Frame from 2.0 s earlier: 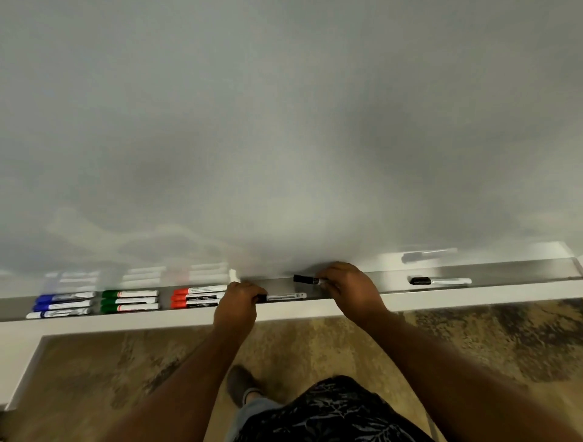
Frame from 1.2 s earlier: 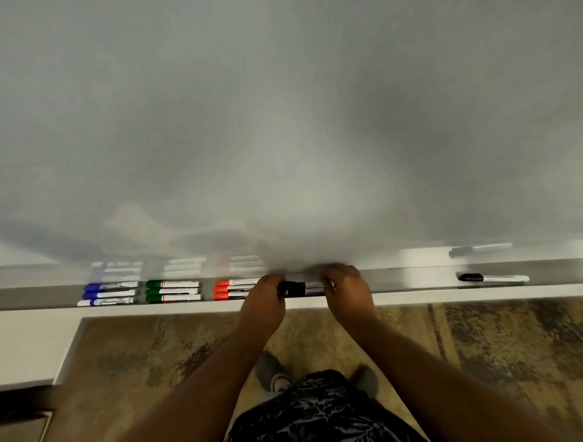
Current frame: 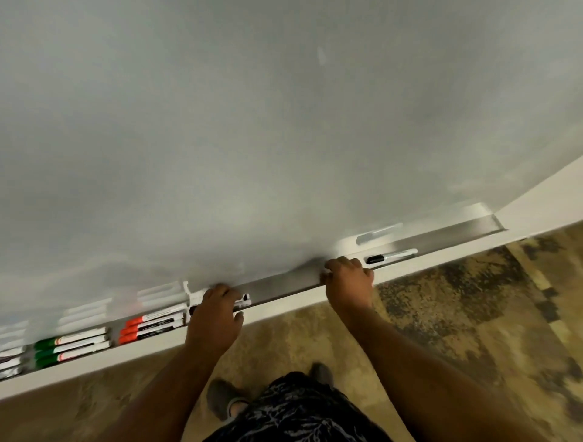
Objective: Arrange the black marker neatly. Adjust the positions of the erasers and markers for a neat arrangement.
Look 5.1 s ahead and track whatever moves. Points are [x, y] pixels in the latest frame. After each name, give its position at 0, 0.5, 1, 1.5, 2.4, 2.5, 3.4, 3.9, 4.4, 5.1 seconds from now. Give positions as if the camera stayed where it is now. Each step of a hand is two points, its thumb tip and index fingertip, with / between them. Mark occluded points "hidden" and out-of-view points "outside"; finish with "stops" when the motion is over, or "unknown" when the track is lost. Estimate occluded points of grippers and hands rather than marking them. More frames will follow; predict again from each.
black-capped marker: [223, 307] [216, 312] [216, 312] [216, 312] [228, 308] [226, 309] [187, 320] [161, 329] [164, 326] [122, 339]
black-capped marker: [220, 302] [215, 305] [215, 305] [215, 305] [226, 302] [224, 303] [187, 312] [160, 321] [164, 319] [121, 331]
black-capped marker: [391, 256] [406, 257] [377, 262] [286, 287] [218, 296] [218, 297] [183, 306] [153, 317] [156, 314] [116, 325]
bunch of blue-capped markers: [9, 363] [9, 363] [9, 363] [9, 363] [9, 363] [9, 363] outside outside outside outside
bunch of green-capped markers: [72, 347] [72, 347] [72, 347] [72, 347] [72, 347] [72, 347] [53, 350] [17, 363] [26, 358] [12, 364]
bunch of red-capped markers: [153, 324] [153, 324] [153, 324] [153, 324] [153, 324] [153, 324] [129, 329] [108, 335] [113, 333] [108, 336]
left hand: [243, 313]/[244, 297] [294, 301]/[295, 293] [312, 290]/[308, 283] [268, 288]/[268, 286] [203, 315]/[194, 294] [202, 318]/[194, 297] [168, 355]/[162, 335] [46, 397]/[39, 385] outside outside
right hand: [339, 277]/[333, 271] [402, 263]/[382, 262] [368, 261]/[358, 258] [297, 283]/[300, 277] [248, 289]/[244, 284] [248, 290]/[245, 284] [212, 312]/[215, 313] [186, 321]/[184, 315] [178, 314]/[190, 303] [115, 331]/[119, 317]

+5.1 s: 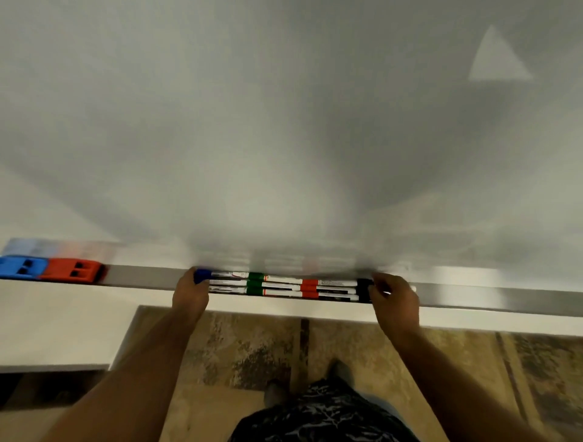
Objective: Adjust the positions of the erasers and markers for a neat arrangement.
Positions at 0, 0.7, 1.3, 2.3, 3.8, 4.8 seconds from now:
bunch of blue-capped markers: [222, 282] [225, 281] [240, 283] stops
red whiteboard eraser: [72, 270] [72, 270] [76, 269] [113, 277] [171, 275] [180, 277]
blue whiteboard eraser: [22, 267] [22, 267] [22, 267] [22, 267] [8, 266] [48, 271]
left hand: [204, 284]/[207, 274] [200, 285]/[194, 272] [68, 269]/[56, 264] [87, 279]/[77, 270] [41, 263]/[28, 260] [45, 273]/[19, 263]
right hand: [373, 288]/[373, 277] [289, 292]/[286, 281] [152, 294]/[150, 279] [114, 276]/[119, 272] [116, 289]/[118, 274] [79, 285]/[78, 277]

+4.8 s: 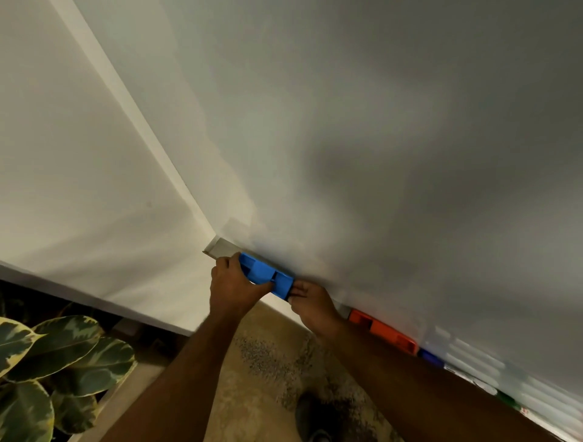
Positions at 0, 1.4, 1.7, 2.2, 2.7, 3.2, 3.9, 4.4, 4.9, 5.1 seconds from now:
bunch of blue-capped markers: [460, 375] [460, 375] [460, 375] [460, 375] [461, 385] [467, 388] stops
bunch of green-capped markers: [533, 417] [533, 417] [533, 417] [533, 417] outside outside outside outside outside [557, 441]
blue whiteboard eraser: [266, 275] [328, 307] [334, 310] stops
left hand: [274, 282]/[243, 255] [315, 306]/[302, 287] [322, 310]/[307, 287] [397, 383]/[397, 343] [382, 375]/[390, 338] [373, 381]/[387, 340] [391, 387]/[396, 342] outside/[547, 423] [492, 416]/[481, 391] [482, 401]/[476, 389]
right hand: [292, 305]/[287, 291] [318, 358]/[338, 312] [342, 366]/[350, 325] [477, 441]/[475, 392] outside/[479, 401] outside/[479, 398] outside/[522, 411] outside outside outside

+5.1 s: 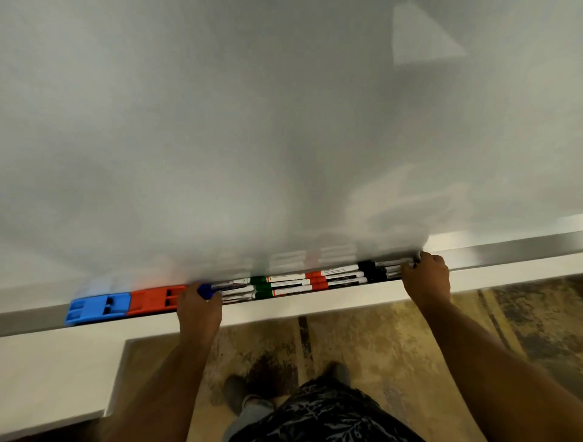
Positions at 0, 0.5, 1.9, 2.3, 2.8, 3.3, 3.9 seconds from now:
left hand: [218, 295]/[214, 290] [214, 294]/[212, 290] [212, 302]/[211, 283] [213, 301]/[206, 282] [214, 314]/[205, 292] [217, 340]/[190, 295] [227, 385]/[191, 317]
right hand: [409, 267]/[417, 264] [406, 265]/[412, 266] [401, 265]/[411, 269] [394, 264]/[407, 256] [322, 276]/[330, 266] [289, 321]/[304, 288] [269, 358]/[308, 301]

